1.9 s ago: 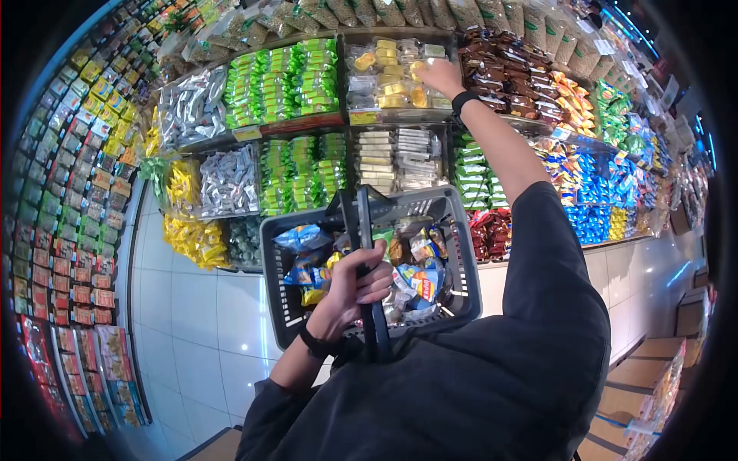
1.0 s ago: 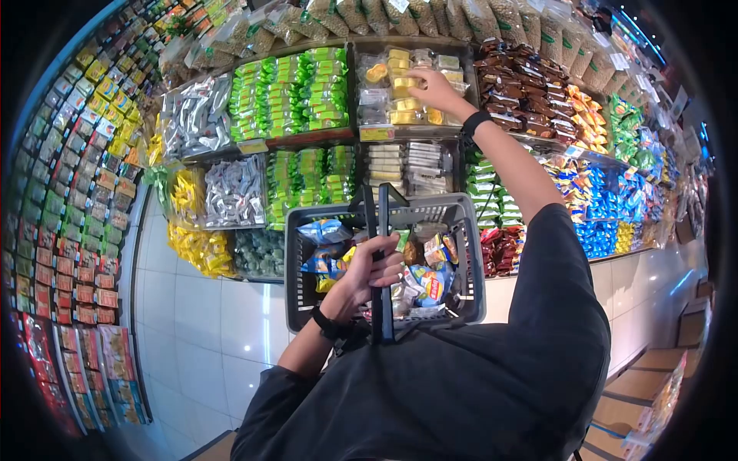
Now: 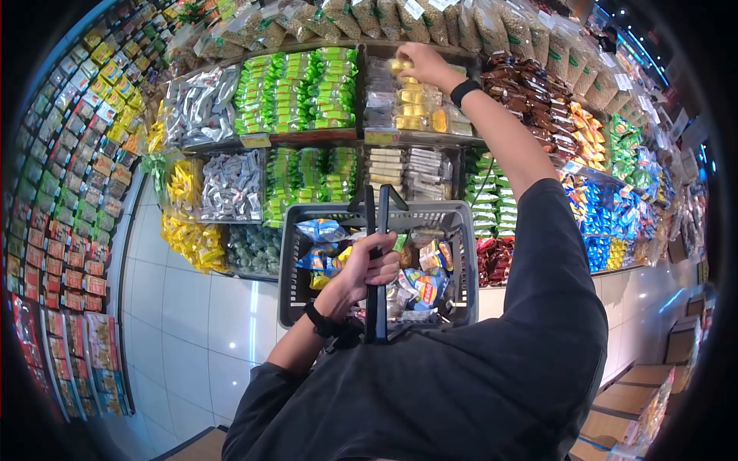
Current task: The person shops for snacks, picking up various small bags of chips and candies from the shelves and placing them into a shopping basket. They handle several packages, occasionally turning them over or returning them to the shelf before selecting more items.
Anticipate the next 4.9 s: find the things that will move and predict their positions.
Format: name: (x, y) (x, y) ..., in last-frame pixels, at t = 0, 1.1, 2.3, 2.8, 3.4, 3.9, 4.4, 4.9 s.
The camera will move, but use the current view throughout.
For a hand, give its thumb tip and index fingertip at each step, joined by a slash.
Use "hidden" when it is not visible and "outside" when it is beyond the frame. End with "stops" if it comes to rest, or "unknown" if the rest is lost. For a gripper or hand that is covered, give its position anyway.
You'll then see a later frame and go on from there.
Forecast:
gray shopping basket: (377, 270) (385, 269) (385, 309) (337, 357) (270, 402) (269, 408) (273, 407) (276, 341)
small yellow wrapped cake: (439, 120) (437, 116) (424, 62) hidden hidden hidden hidden hidden
small silver snack packet: hidden hidden hidden hidden (266, 406) (264, 412) (301, 362) (267, 326)
red Lay's chip bag: hidden hidden hidden hidden (249, 420) (249, 426) (249, 430) (239, 365)
yellow Lay's chip bag: (322, 280) (325, 282) (326, 333) (284, 380) (238, 407) (239, 412) (233, 407) (217, 362)
left hand: (391, 234)/(381, 251) (392, 236)/(381, 252) (395, 287)/(389, 300) (336, 349)/(327, 359) (312, 420)/(305, 427) (316, 443)/(326, 442) (299, 377)/(301, 367) (261, 342)/(258, 332)
right hand: (398, 75)/(400, 59) (434, 124)/(451, 117) (421, 64)/(421, 52) (442, 280)/(445, 290) (312, 372)/(299, 367) (281, 407)/(285, 412) (292, 412)/(303, 425) (283, 358)/(291, 366)

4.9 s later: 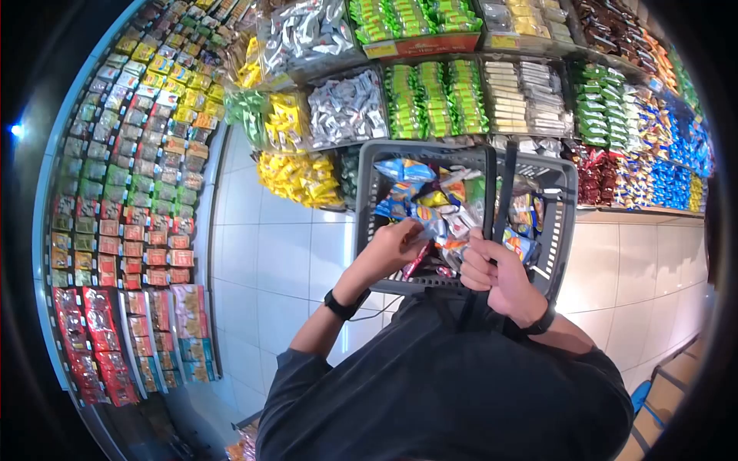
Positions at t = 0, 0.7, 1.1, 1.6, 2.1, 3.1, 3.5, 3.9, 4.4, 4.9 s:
gray shopping basket: (465, 219) (394, 211) (368, 214) (353, 217) (342, 212) (359, 224) (346, 213) (348, 207) (366, 220) (362, 216)
small silver snack packet: (429, 224) (276, 27) (273, 38) hidden hidden hidden hidden hidden hidden hidden
small silver snack packet: hidden hidden (370, 214) (351, 216) (394, 214) (269, 58) hidden hidden hidden hidden
small silver snack packet: hidden hidden hidden hidden hidden (358, 215) (393, 205) (418, 198) (314, 114) (314, 93)
red Lay's chip bag: (415, 260) (347, 209) (330, 208) (313, 215) (300, 214) (322, 213) stops
yellow Lay's chip bag: (381, 265) (355, 192) (339, 192) hidden hidden (330, 196) (317, 187) (316, 181) (336, 193) (333, 193)
left hand: (422, 244)/(416, 233) (280, 34)/(281, 30) (271, 41)/(270, 35) (365, 202)/(377, 201) (381, 216)/(389, 215) (279, 58)/(279, 52) (392, 224)/(409, 217) (403, 211)/(416, 212) (330, 119)/(327, 107) (317, 99)/(316, 84)
right hand: (474, 240)/(484, 247) (407, 236)/(411, 248) (382, 239)/(384, 259) (356, 236)/(359, 247) (350, 234)/(352, 240) (365, 241)/(370, 256) (350, 239)/(361, 249) (355, 231)/(362, 247) (370, 238)/(380, 256) (371, 237)/(377, 244)

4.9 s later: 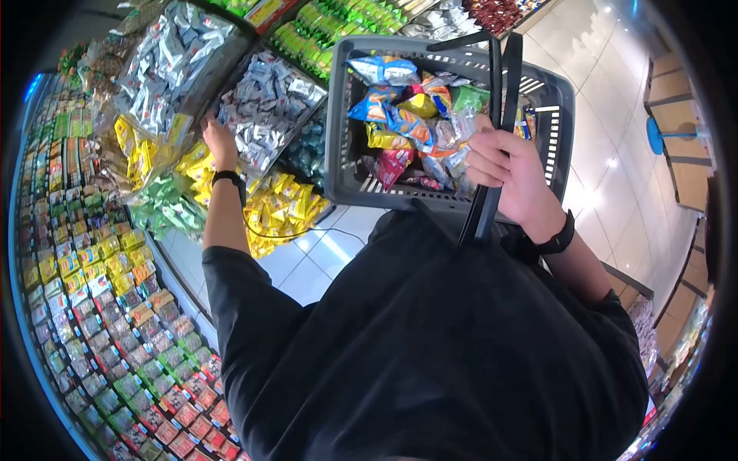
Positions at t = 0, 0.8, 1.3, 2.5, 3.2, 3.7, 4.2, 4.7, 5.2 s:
gray shopping basket: (447, 129) (442, 136) (451, 141) (423, 144) (427, 135) (413, 134) (411, 144) (505, 134) (620, 140)
red and clear snack packet: hidden (386, 176) (362, 169) (364, 241) (366, 224) (369, 248) (386, 272) (437, 248) (564, 167)
red Lay's chip bag: (393, 165) (396, 170) (399, 173) hidden hidden (374, 177) (373, 197) (447, 170) (590, 147)
yellow Lay's chip bag: (386, 138) (382, 148) (391, 146) hidden hidden (363, 150) (361, 168) (441, 140) (588, 122)
left hand: (226, 122)/(213, 110) (386, 173)/(369, 181) (344, 175)/(343, 180) (364, 209)/(376, 210) (364, 188)/(373, 196) (355, 226)/(366, 228) (379, 243)/(379, 254) (433, 229)/(446, 221) (552, 156)/(555, 147)
right hand: (482, 137)/(494, 138) (473, 136)/(493, 143) (481, 141)/(503, 152) (480, 141)/(493, 145) (481, 135)/(496, 139) (479, 122)/(482, 123) (476, 135)/(481, 137) (538, 139)/(542, 140) (622, 152)/(629, 158)

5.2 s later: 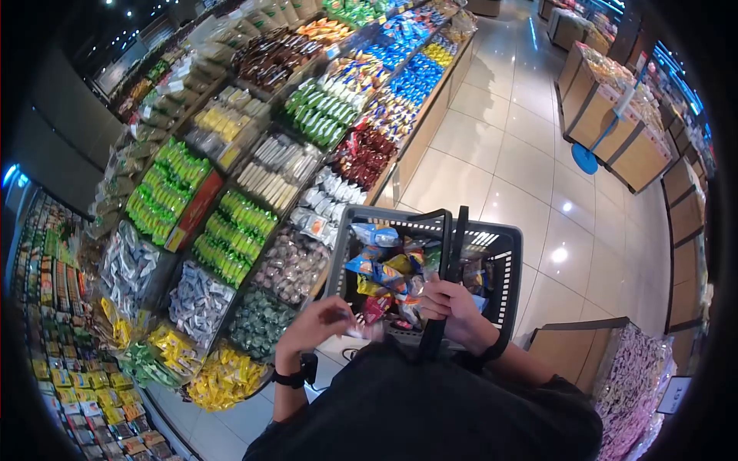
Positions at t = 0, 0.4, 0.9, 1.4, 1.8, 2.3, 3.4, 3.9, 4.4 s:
gray shopping basket: (422, 277) (481, 248) (483, 201) (473, 142) (475, 121) (497, 87) (495, 55) (491, 45) (495, 30)
red and clear snack packet: (367, 328) (424, 272) hidden hidden hidden hidden hidden hidden hidden
red Lay's chip bag: (377, 307) (446, 261) (448, 212) (437, 187) (450, 170) (454, 76) (482, 50) (470, 35) (465, 18)
yellow Lay's chip bag: (369, 286) (442, 243) (444, 193) (436, 141) (442, 121) (474, 91) (474, 57) (471, 46) (482, 31)
left hand: (350, 326)/(353, 317) (411, 284)/(411, 280) (418, 235)/(419, 237) (439, 195)/(431, 184) (444, 172)/(446, 166) (441, 70)/(439, 72) (486, 50)/(483, 48) (471, 33)/(464, 34) (459, 12)/(452, 13)
right hand: (429, 285)/(438, 287) (495, 251)/(510, 259) (502, 203)/(514, 209) (489, 139)/(500, 146) (490, 119)/(500, 124) (509, 85)/(517, 86) (510, 53)/(514, 54) (500, 43)/(506, 45) (505, 30)/(509, 30)

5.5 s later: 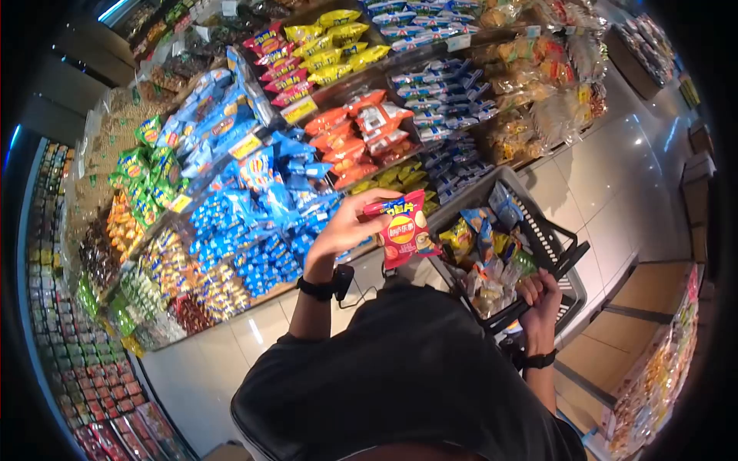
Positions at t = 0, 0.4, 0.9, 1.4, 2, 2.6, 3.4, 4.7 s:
gray shopping basket: (505, 254) (533, 255) (545, 265) (540, 276) (516, 285) (472, 310) (494, 346) (541, 251)
red Lay's chip bag: (404, 228) (488, 312) (493, 331) (471, 318) (446, 347) (359, 386) (368, 357) (293, 66)
yellow Lay's chip bag: (457, 240) (494, 246) (502, 265) (499, 274) (473, 289) (413, 320) (440, 339) (502, 240)
left hand: (391, 223)/(400, 201) (479, 312)/(482, 289) (487, 337)/(482, 310) (455, 319)/(455, 285) (430, 341)/(430, 304) (349, 379)/(348, 351) (356, 352)/(364, 326) (299, 90)/(271, 74)
right hand: (542, 270)/(547, 279) (568, 252)/(577, 264) (572, 258)/(582, 272) (575, 263)/(581, 273) (554, 266)/(565, 277) (498, 301)/(509, 310) (514, 347)/(517, 353) (574, 247)/(582, 261)

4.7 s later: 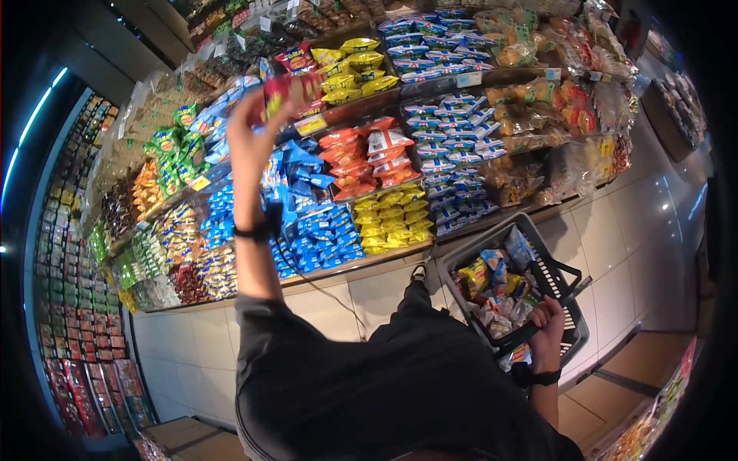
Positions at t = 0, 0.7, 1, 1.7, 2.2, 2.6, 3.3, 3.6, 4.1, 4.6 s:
gray shopping basket: (512, 294) (515, 258) (510, 256) (513, 252) (514, 254) (515, 257) (515, 259) (518, 265) (526, 312) (523, 327)
red Lay's chip bag: (289, 95) (295, 57) (297, 58) (290, 51) (294, 51) (299, 54) stops
yellow Lay's chip bag: (474, 275) (484, 239) (479, 234) (481, 231) (482, 233) (483, 235) (483, 240) (484, 247) (487, 296) (462, 294)
left hand: (294, 113)/(276, 97) (301, 65)/(291, 55) (299, 67)/(292, 58) (298, 75)/(297, 68) (291, 72)/(297, 60) (305, 71)/(295, 49) (307, 73)/(300, 52) (307, 89)/(301, 78) (447, 301)/(450, 295) (453, 289)/(447, 289)
right hand: (548, 296)/(553, 312) (556, 271)/(558, 290) (554, 265)/(557, 285) (556, 258)/(559, 278) unknown

